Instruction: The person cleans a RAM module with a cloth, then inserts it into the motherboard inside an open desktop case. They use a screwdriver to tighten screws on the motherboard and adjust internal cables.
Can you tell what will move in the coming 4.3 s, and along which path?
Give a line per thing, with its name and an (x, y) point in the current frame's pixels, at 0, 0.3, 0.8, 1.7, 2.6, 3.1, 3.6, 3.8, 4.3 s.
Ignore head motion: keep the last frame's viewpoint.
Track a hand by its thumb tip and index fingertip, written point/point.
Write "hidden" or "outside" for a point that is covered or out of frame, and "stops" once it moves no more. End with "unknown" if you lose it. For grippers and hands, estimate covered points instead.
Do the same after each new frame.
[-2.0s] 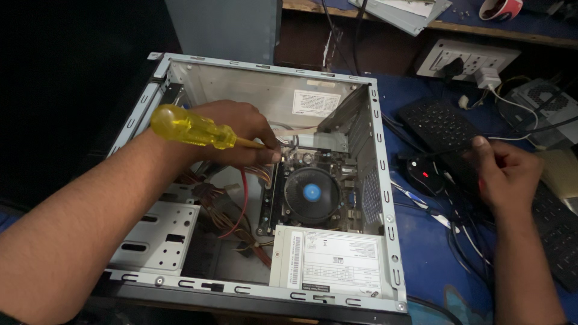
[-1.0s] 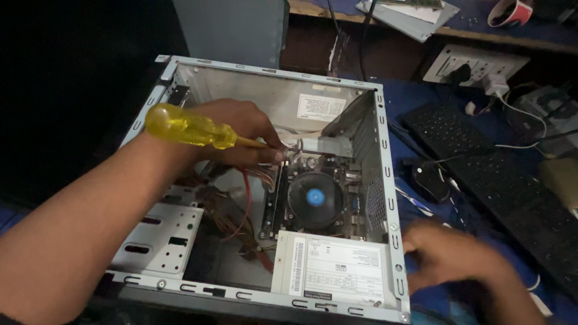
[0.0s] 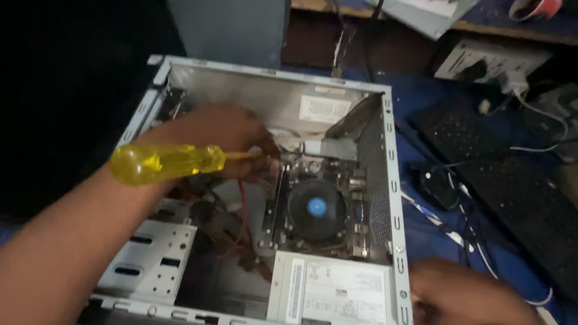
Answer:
yellow screwdriver: (222, 157) (220, 158) (227, 154) (275, 155) (272, 145) (278, 140) (277, 137) (272, 132) (276, 127)
black power cord: hidden hidden (455, 278) (389, 320) stops
red SATA cable: (244, 206) (244, 206) (244, 206) (256, 210) (249, 218) (241, 239) (244, 227) (248, 214) (250, 215)
left hand: (274, 170)/(273, 161) (271, 175)/(275, 162) (275, 168)/(279, 155) (299, 156)/(284, 155) (312, 117)/(289, 121) (314, 112)/(290, 122) (313, 107)/(295, 112) (313, 104)/(295, 107) (309, 102)/(296, 102)
right hand: (421, 322)/(416, 318) outside/(405, 315) (419, 248)/(436, 243) (430, 174)/(431, 168) (340, 164)/(341, 167) (328, 162)/(327, 161) (347, 160)/(336, 157) (343, 159)/(327, 154) (333, 158)/(339, 158)

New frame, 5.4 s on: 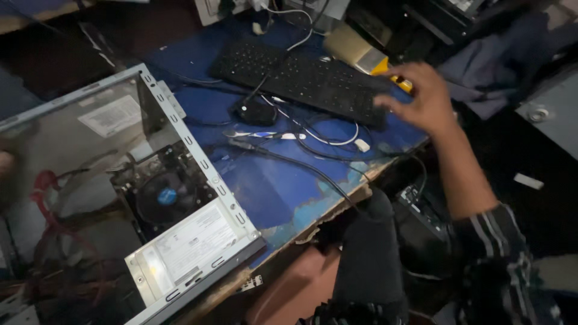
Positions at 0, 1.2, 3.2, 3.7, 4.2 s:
yellow screwdriver: hidden outside hidden hidden (64, 150)
black keyboard: (303, 81) (324, 57) hidden (185, 84) (185, 84)
red SATA cable: (47, 208) (62, 226) hidden hidden (101, 238)
left hand: (46, 161)/(55, 165) (58, 175)/(59, 175) unknown
right hand: (373, 106)/(386, 74) (386, 84)/(380, 16) unknown

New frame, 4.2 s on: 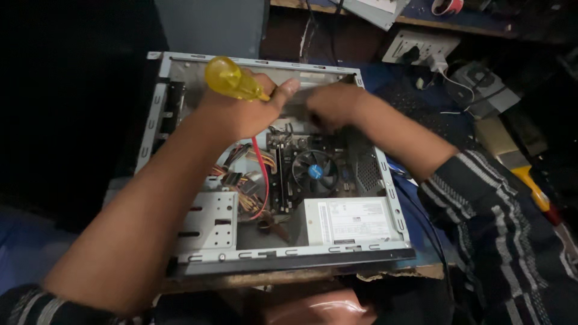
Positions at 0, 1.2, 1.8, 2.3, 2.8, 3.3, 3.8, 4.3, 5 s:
yellow screwdriver: (257, 93) (256, 91) (259, 91) (256, 91) (237, 143) (416, 33) (462, 63) (464, 58) (462, 63)
left hand: (294, 86)/(263, 106) (297, 74)/(271, 99) (296, 74)/(271, 95) (297, 75)/(273, 96) (310, 115)/(302, 118) (285, 127)/(286, 123) (294, 145)/(301, 134) (301, 140)/(311, 129) (295, 143)/(307, 128)
right hand: (323, 125)/(314, 121) (306, 138)/(307, 138) (304, 140)/(304, 140) (317, 121)/(304, 116) (311, 138)/(303, 105) (342, 84)/(331, 99) (370, 82)/(354, 102) stops

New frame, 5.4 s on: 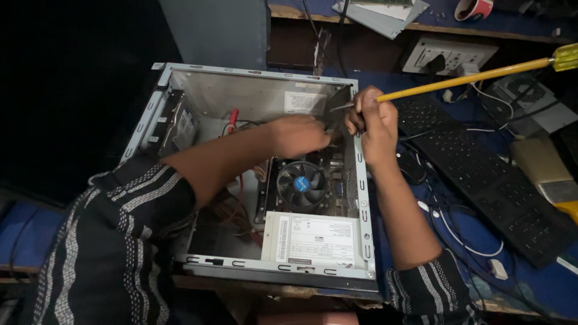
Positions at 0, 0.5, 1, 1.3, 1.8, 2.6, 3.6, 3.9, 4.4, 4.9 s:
left hand: (318, 142)/(325, 140) (309, 143)/(336, 139) (306, 145)/(320, 143) (312, 146)/(335, 143) (312, 147)/(333, 141) (307, 148)/(322, 135) (306, 149)/(312, 139) (305, 144)/(308, 132) (301, 149)/(303, 141) (302, 146)/(311, 142)

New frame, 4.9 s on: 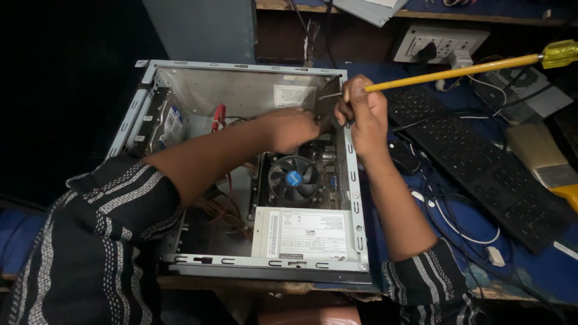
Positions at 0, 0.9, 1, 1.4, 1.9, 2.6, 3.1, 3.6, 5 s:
left hand: (296, 141)/(304, 137) (300, 140)/(312, 137) (302, 140)/(309, 138) (299, 142)/(319, 137) (300, 143)/(321, 136) (297, 145)/(315, 127) (299, 145)/(319, 119) (301, 136)/(304, 127) (308, 141)/(328, 133)

